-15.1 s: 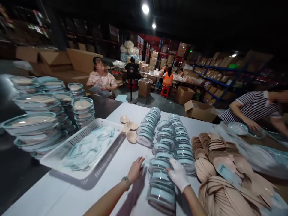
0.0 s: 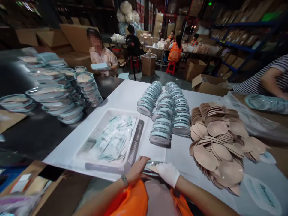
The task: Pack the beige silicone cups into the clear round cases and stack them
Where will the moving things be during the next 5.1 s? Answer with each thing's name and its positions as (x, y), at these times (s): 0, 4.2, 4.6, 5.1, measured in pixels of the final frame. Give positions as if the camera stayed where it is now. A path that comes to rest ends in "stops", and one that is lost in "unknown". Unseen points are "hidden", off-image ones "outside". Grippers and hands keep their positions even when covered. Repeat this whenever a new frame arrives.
white plastic basket of sachets: (110, 139) hidden hidden (120, 122)
clear round case: (152, 167) (164, 147) stops

